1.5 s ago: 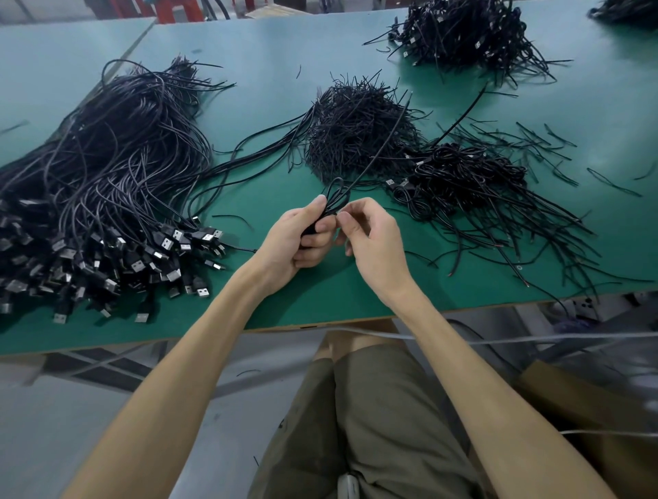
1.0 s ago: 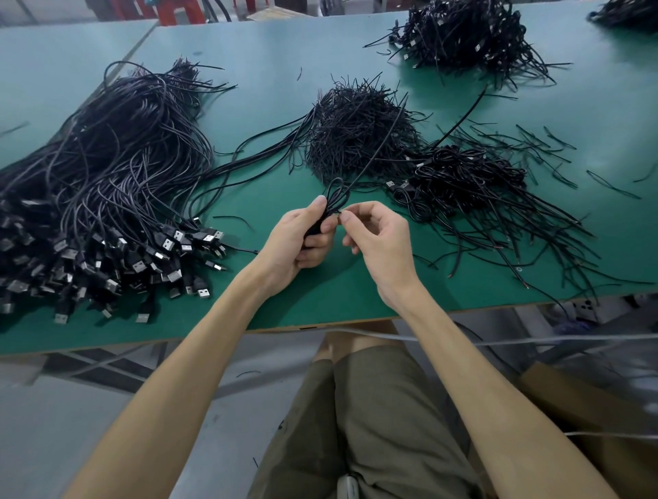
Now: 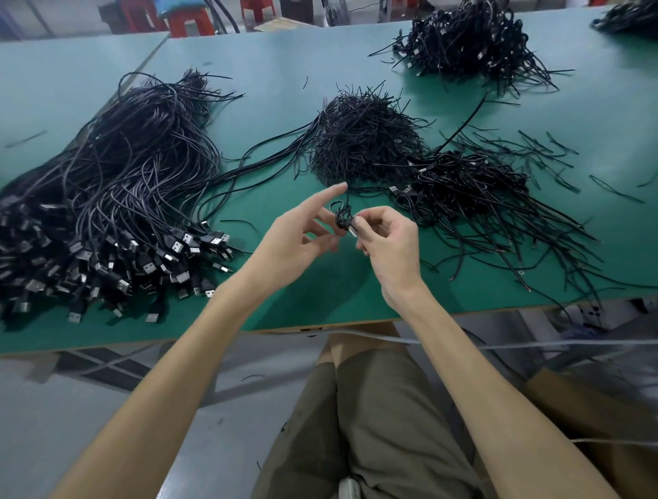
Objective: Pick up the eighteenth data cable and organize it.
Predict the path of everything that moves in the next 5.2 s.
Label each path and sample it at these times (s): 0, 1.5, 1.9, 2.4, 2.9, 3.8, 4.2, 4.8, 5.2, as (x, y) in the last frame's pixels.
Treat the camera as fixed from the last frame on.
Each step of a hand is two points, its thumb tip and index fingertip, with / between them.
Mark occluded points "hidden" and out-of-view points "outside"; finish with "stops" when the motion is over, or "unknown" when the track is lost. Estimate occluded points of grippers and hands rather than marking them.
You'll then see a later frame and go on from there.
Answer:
black USB data cable: (344, 218) (346, 207) (341, 208) (343, 217) (341, 222) (343, 201) (342, 209) stops
left hand: (326, 239)/(344, 189) (329, 199)/(352, 196) (323, 222)/(347, 201) (346, 221)/(359, 189) (339, 196)/(338, 194) (343, 208)/(341, 206) (328, 192)/(348, 189) (319, 217)/(342, 203) (342, 217)/(352, 205)

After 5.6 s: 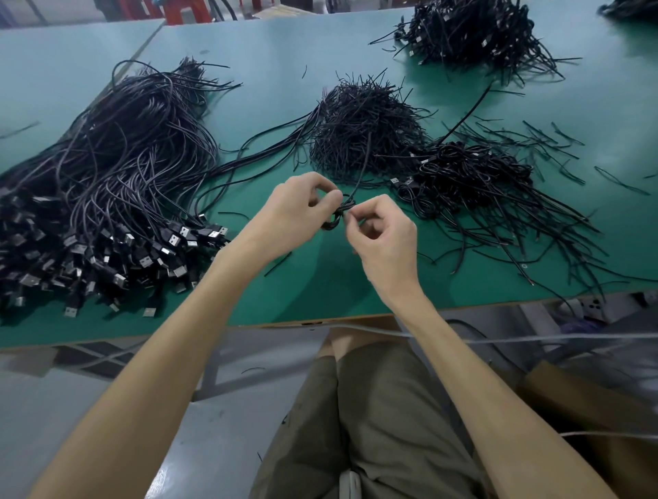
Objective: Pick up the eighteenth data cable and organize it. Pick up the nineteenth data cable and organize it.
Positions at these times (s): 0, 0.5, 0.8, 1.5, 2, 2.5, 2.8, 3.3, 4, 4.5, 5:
black USB data cable: (338, 211) (336, 209) (340, 199) (345, 205) (339, 216) (339, 210) (348, 199) (340, 218) (454, 160) (440, 157) (440, 157)
black USB data cable: hidden hidden hidden hidden hidden hidden hidden hidden (267, 245) (299, 232) (355, 197)
left hand: (337, 191)/(338, 200) (337, 230)/(348, 202) (339, 208)/(340, 208) (322, 191)/(346, 195) (325, 227)/(350, 205) (347, 194)/(329, 224) (345, 200)/(342, 205) (334, 210)/(336, 214) (288, 245)/(282, 237) (303, 239)/(306, 237) (373, 179)/(389, 197)
right hand: (350, 217)/(352, 221) (355, 215)/(359, 222) (353, 216)/(357, 220) (357, 215)/(361, 223) (351, 220)/(359, 226) (345, 224)/(353, 230) (349, 214)/(354, 220) (354, 223)/(346, 200) (457, 157)/(474, 155) (420, 182)/(428, 157) (342, 236)/(332, 246)

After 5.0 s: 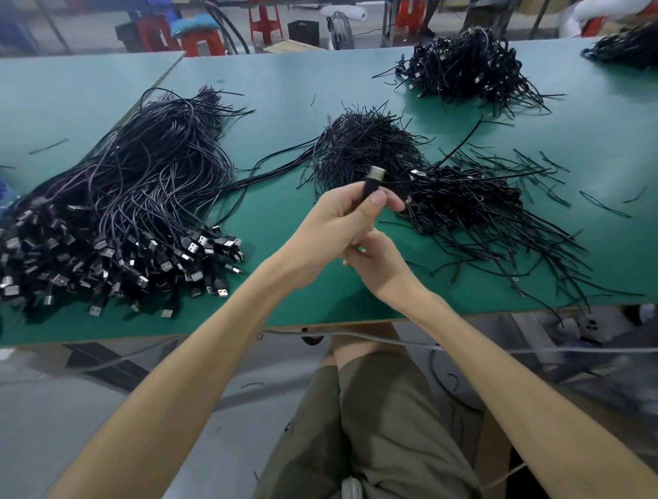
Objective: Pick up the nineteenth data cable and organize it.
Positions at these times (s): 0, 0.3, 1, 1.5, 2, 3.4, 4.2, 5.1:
black USB data cable: (362, 211) (333, 212) (358, 210) (348, 233) (317, 209) (326, 221) (333, 228) (328, 246)
left hand: (379, 194)/(393, 211) (337, 177)/(333, 204) (359, 216)/(380, 214) (346, 239)/(344, 263) (299, 176)/(321, 179) (325, 215)/(335, 222) (341, 231)/(349, 245) (341, 244)/(335, 247)
right hand: (348, 248)/(339, 256) (355, 242)/(358, 260) (381, 202)/(375, 233) (371, 228)/(388, 246) (346, 237)/(360, 260) (326, 247)/(333, 225) (334, 256)/(332, 232) (358, 254)/(352, 256)

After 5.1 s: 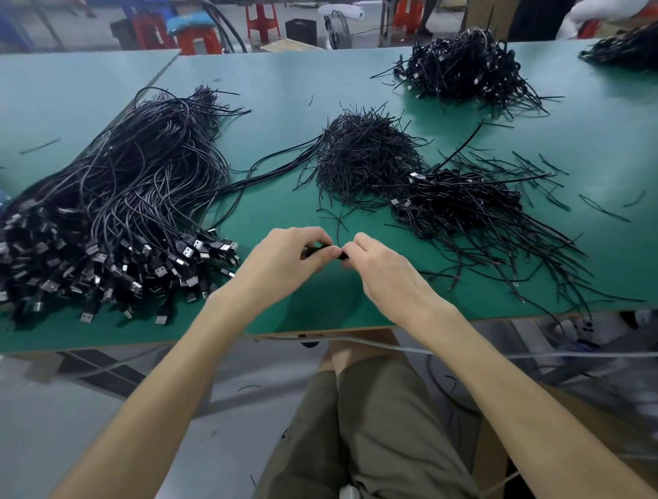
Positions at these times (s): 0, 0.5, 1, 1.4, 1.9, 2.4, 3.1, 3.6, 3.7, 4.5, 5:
black USB data cable: (324, 251) (314, 222) (321, 218) (316, 216) (318, 219) (327, 220) (339, 229) (328, 231) (327, 230) (329, 226) (327, 234)
black twist tie: (338, 225) (338, 225) (334, 243) (348, 215) (338, 220) (335, 227) (329, 234) hidden hidden hidden hidden
left hand: (337, 249)/(331, 253) (307, 220)/(312, 245) (311, 216)/(321, 241) (305, 214)/(314, 238) (307, 216)/(316, 240) (316, 217)/(322, 242) (327, 221)/(322, 248) (318, 221)/(318, 248) (316, 222)/(315, 247) (319, 219)/(327, 247) (310, 223)/(307, 252)
right hand: (355, 259)/(348, 261) (343, 243)/(356, 212) (341, 233)/(355, 233) (358, 218)/(358, 225) (340, 224)/(347, 220) (338, 230)/(343, 229) (322, 232)/(326, 213) (323, 241)/(327, 233) (322, 239)/(330, 239) (320, 242)/(329, 238) (326, 244)/(325, 246)

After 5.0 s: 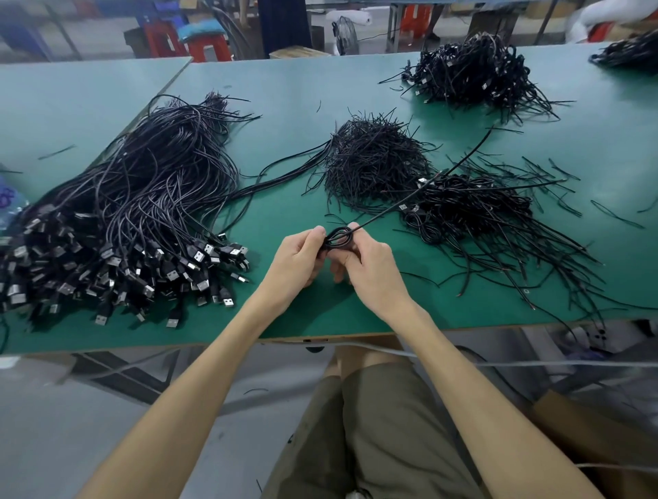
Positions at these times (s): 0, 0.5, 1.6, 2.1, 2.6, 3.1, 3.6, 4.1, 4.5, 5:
black USB data cable: (335, 240) (341, 234) (355, 229) (359, 226) (348, 226) (349, 233) (362, 230) (366, 222) (361, 233) (345, 247)
left hand: (318, 228)/(315, 257) (324, 227)/(323, 256) (356, 230)/(349, 220) (338, 221)/(355, 207) (357, 231)/(338, 240) (332, 221)/(350, 208) (371, 239)/(360, 215) (355, 207)/(346, 205) (364, 227)/(370, 228) (352, 213)/(342, 221)
right hand: (333, 249)/(333, 251) (347, 244)/(343, 246) (354, 243)/(349, 242) (361, 235)/(355, 239) (349, 242)/(350, 251) (354, 243)/(355, 248) (359, 246)/(354, 246) (360, 234)/(362, 238) (359, 241)/(362, 248) (350, 248)/(357, 251)

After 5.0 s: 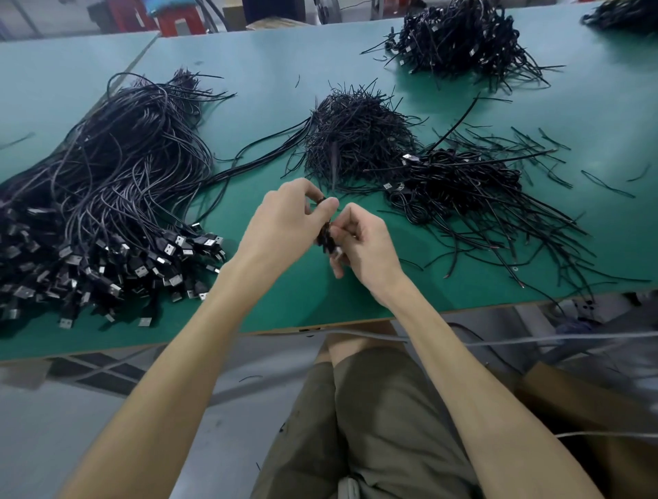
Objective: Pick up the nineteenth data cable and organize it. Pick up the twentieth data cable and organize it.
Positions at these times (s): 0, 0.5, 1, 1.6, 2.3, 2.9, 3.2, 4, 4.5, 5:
black USB data cable: (327, 231) (326, 225) (346, 227) (351, 211) (342, 215) (338, 219) (339, 213) (333, 207) (342, 214) (440, 149)
left hand: (332, 195)/(322, 204) (327, 200)/(322, 221) (332, 216)/(342, 211) (341, 195)/(318, 202) (317, 210)/(344, 202) (328, 217)/(344, 211) (344, 209)/(325, 202) (334, 208)/(326, 220) (333, 206)/(339, 229) (244, 229)/(236, 212)
right hand: (333, 232)/(339, 236) (335, 231)/(340, 236) (342, 233)/(342, 235) (336, 224)/(339, 229) (341, 221)/(337, 238) (337, 229)/(329, 240) (332, 225)/(333, 236) (335, 215)/(341, 228) (361, 214)/(355, 192) (449, 152)/(460, 153)

